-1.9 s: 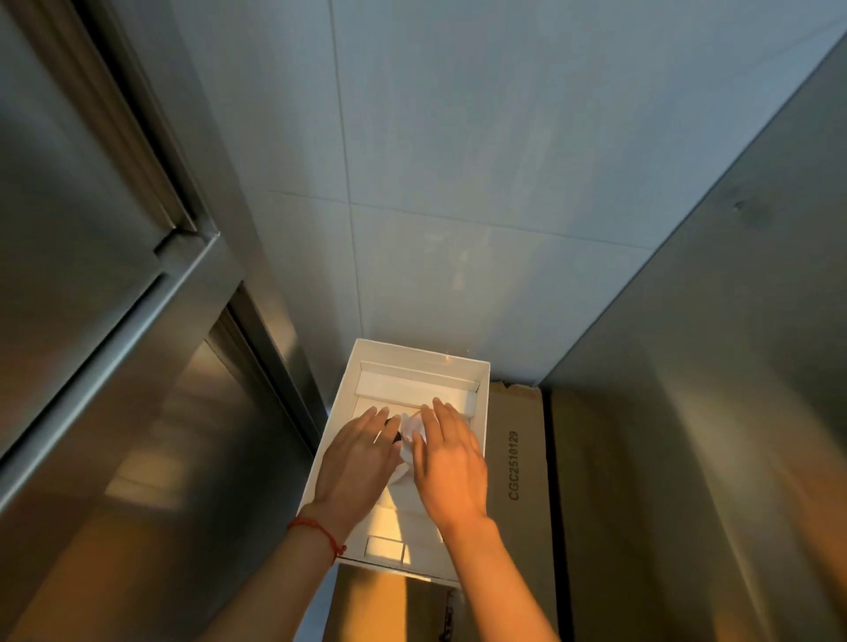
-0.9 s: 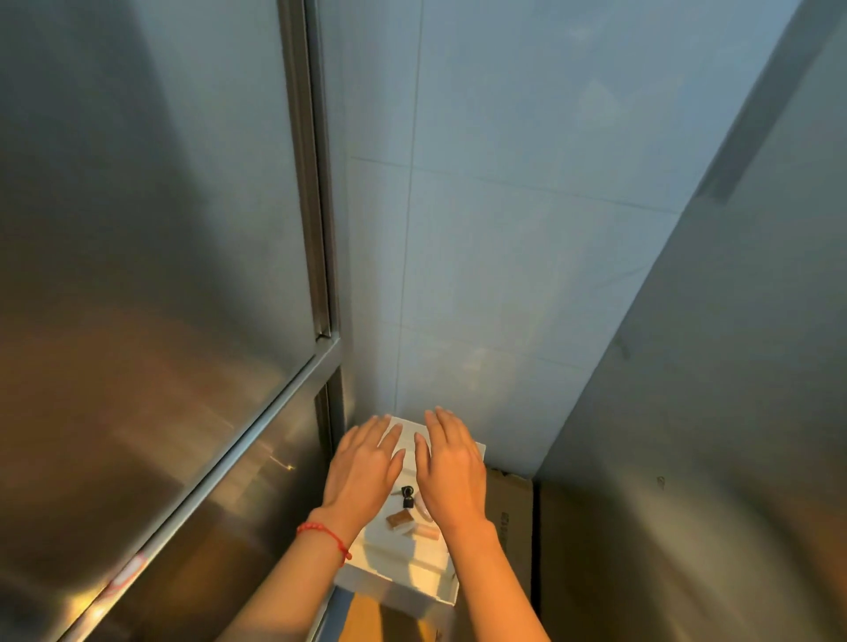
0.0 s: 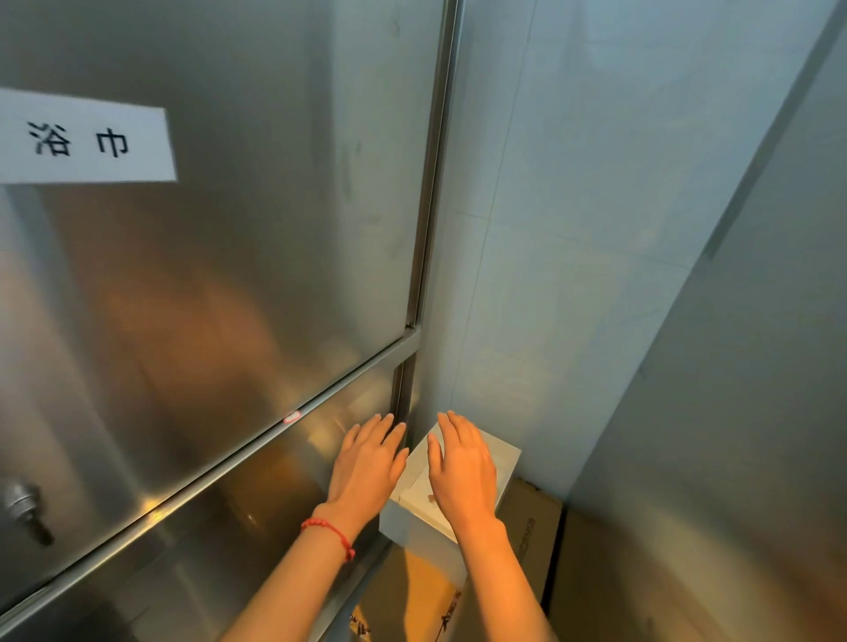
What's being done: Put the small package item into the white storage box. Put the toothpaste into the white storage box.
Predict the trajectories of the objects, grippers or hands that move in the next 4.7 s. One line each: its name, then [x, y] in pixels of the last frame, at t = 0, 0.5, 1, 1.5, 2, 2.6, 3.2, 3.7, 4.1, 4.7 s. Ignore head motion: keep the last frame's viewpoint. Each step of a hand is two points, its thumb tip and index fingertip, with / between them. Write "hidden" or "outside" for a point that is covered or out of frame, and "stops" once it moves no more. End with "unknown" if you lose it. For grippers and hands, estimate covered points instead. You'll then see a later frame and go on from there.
left hand: [405, 439]/[403, 407] [364, 487]/[364, 443] [330, 542]/[328, 486] [282, 638]/[271, 567] outside outside outside outside unknown
right hand: [431, 429]/[440, 404] [391, 481]/[405, 444] [362, 533]/[378, 486] [315, 630]/[329, 556] outside outside outside unknown

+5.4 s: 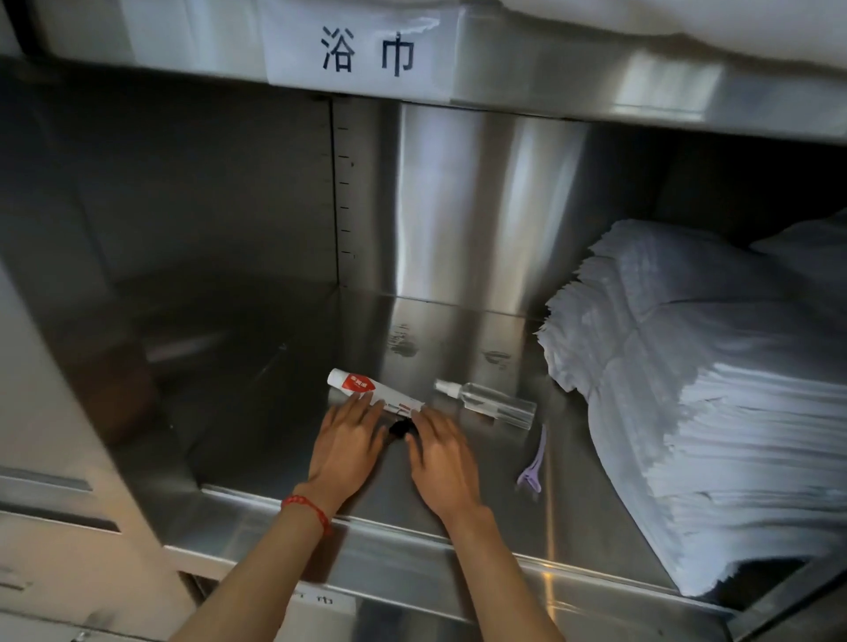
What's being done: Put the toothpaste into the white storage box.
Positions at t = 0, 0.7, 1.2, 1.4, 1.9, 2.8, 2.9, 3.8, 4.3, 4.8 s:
white and red toothpaste tube: [376, 392] [376, 393] [373, 400] [371, 407] [366, 430] [363, 479] stops
black key with ring: [402, 428] [398, 427] [403, 441] [408, 451] [425, 478] [446, 517] [447, 517] [443, 512] [440, 514] [452, 510]
left hand: [383, 420]/[381, 389] [387, 413]/[395, 382] [385, 423]/[391, 391] [383, 432]/[389, 398] [380, 459]/[387, 421] [386, 524]/[387, 472] [387, 526]/[388, 473] [364, 576]/[382, 518] [362, 585]/[380, 523] [364, 562]/[382, 508]
right hand: [410, 429]/[413, 401] [402, 435]/[393, 410] [405, 451]/[398, 424] [412, 462]/[404, 434] [430, 499]/[422, 467] [455, 550]/[447, 512] [455, 557]/[448, 519] [440, 569]/[432, 530] [442, 562]/[434, 526] [446, 547]/[437, 518]

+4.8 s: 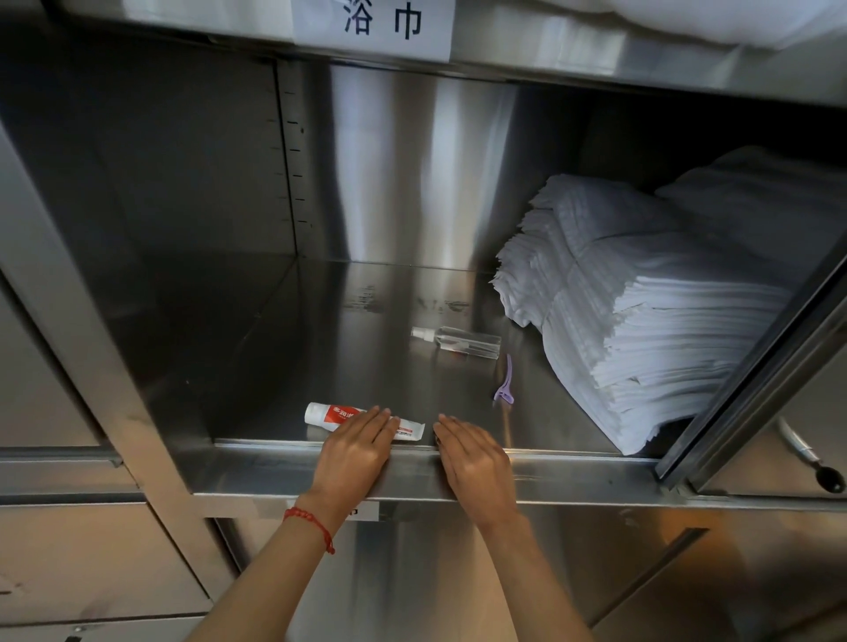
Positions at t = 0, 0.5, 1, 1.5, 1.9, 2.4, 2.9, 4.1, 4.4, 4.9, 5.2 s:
white and red toothpaste tube: [364, 422] [389, 401] [459, 406] [585, 454] [731, 512] outside outside outside outside outside outside
black key with ring: [446, 426] [456, 420] [553, 453] [676, 495] outside hidden hidden outside outside outside outside
left hand: [377, 480]/[388, 432] [394, 436]/[411, 406] [470, 423]/[486, 411] [606, 471]/[618, 461] [766, 541]/[774, 524] outside outside outside outside outside outside
right hand: [447, 454]/[437, 430] [464, 431]/[456, 408] [539, 434]/[532, 419] [672, 512]/[679, 485] outside outside outside outside outside outside outside

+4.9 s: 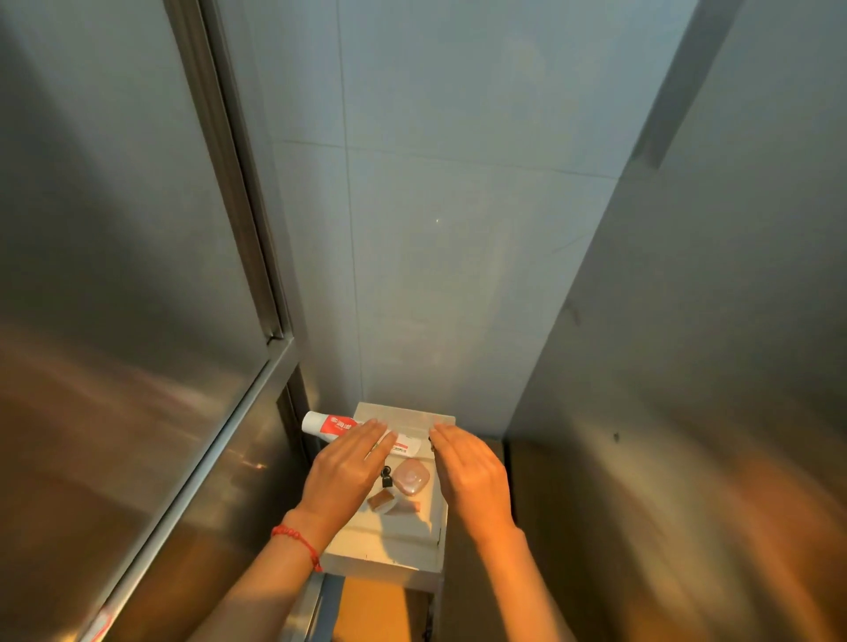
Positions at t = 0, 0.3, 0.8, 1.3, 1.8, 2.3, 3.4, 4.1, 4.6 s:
white and red toothpaste tube: [361, 434] [369, 442] [371, 461] [372, 470] [379, 475] [379, 478] [381, 479] [390, 499] [390, 499]
black key with ring: [431, 438] [428, 449] [420, 464] [414, 470] [414, 473] [410, 477] hidden hidden hidden
left hand: [376, 492]/[388, 441] [379, 497]/[391, 449] [384, 511]/[391, 469] [379, 515]/[392, 477] [386, 520]/[396, 484] [386, 524]/[393, 490] [382, 532]/[386, 499] [385, 513]/[385, 480] [393, 456]/[387, 429]
right hand: [436, 470]/[433, 437] [435, 478]/[431, 447] [426, 485]/[421, 458] [420, 494]/[417, 467] [414, 508]/[415, 475] [403, 522]/[408, 487] [401, 498]/[405, 473] [399, 473]/[401, 456] [403, 450]/[408, 428]

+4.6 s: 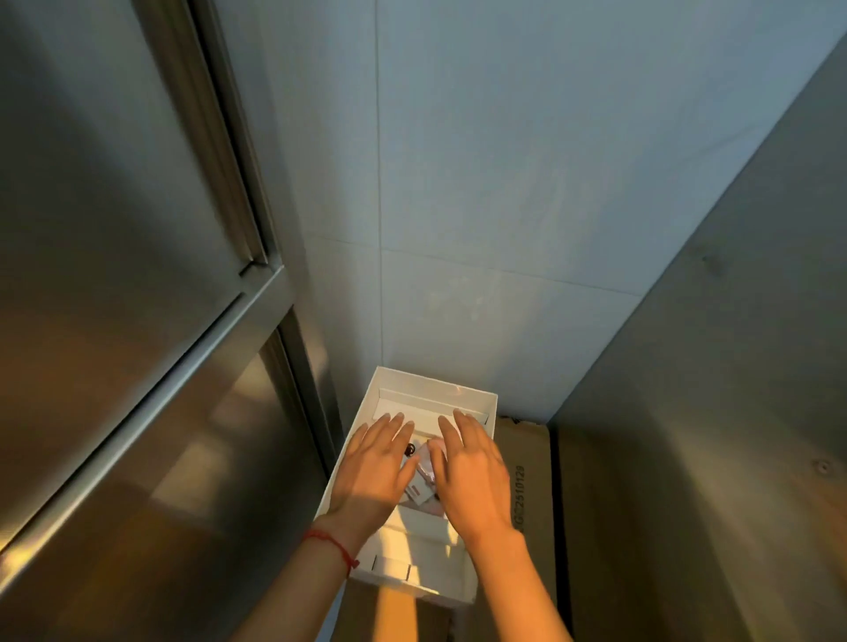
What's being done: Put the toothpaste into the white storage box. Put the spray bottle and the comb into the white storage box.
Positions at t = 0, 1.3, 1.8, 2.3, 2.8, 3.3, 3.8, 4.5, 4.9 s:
left hand: [418, 441]/[411, 403] [352, 528]/[331, 392] outside/[177, 452] unknown
right hand: [432, 434]/[439, 405] [401, 543]/[439, 417] unknown

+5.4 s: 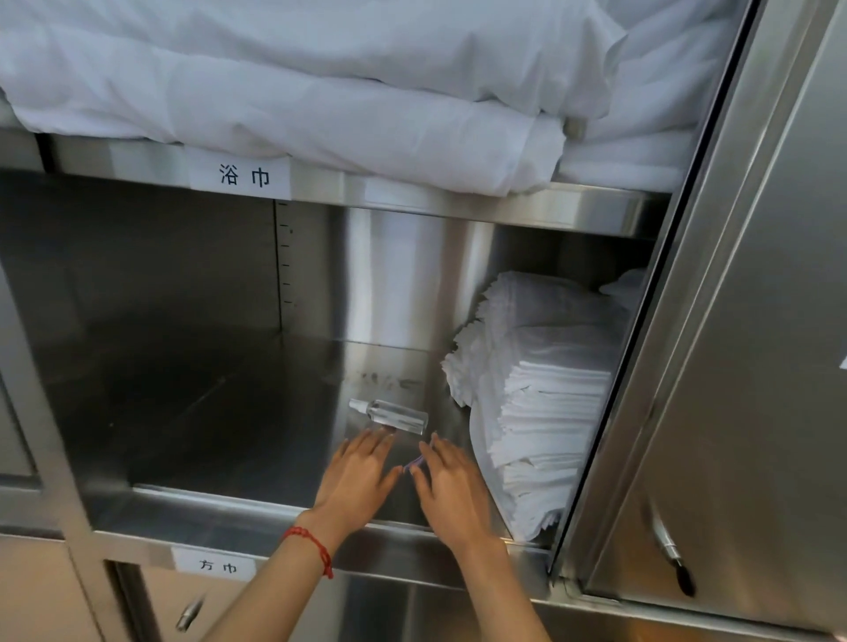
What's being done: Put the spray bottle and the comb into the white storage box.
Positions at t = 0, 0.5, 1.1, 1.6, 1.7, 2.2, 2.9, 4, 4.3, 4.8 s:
clear spray bottle: [390, 414] [390, 414] [387, 414] [389, 416] [388, 416] [386, 417] [357, 442] [325, 489] stops
purple hair clip comb: [418, 461] [418, 461] [418, 461] [428, 450] [428, 451] [429, 451] [416, 466] [407, 496] [409, 498] [404, 491]
left hand: [400, 457]/[395, 417] [395, 446]/[395, 413] [402, 425]/[411, 396] [384, 451]/[403, 418] [385, 450]/[403, 419] [387, 447]/[404, 419] [356, 465]/[374, 437] [327, 544]/[349, 488] [323, 543]/[346, 486] [326, 529]/[347, 479]
right hand: [413, 457]/[418, 428] [405, 457]/[409, 433] [395, 492]/[403, 466] [399, 489]/[407, 466] [397, 491]/[406, 468] [400, 490]/[408, 467] [395, 487]/[401, 465] [391, 558]/[387, 517] [394, 551]/[388, 518] [401, 502]/[390, 498]

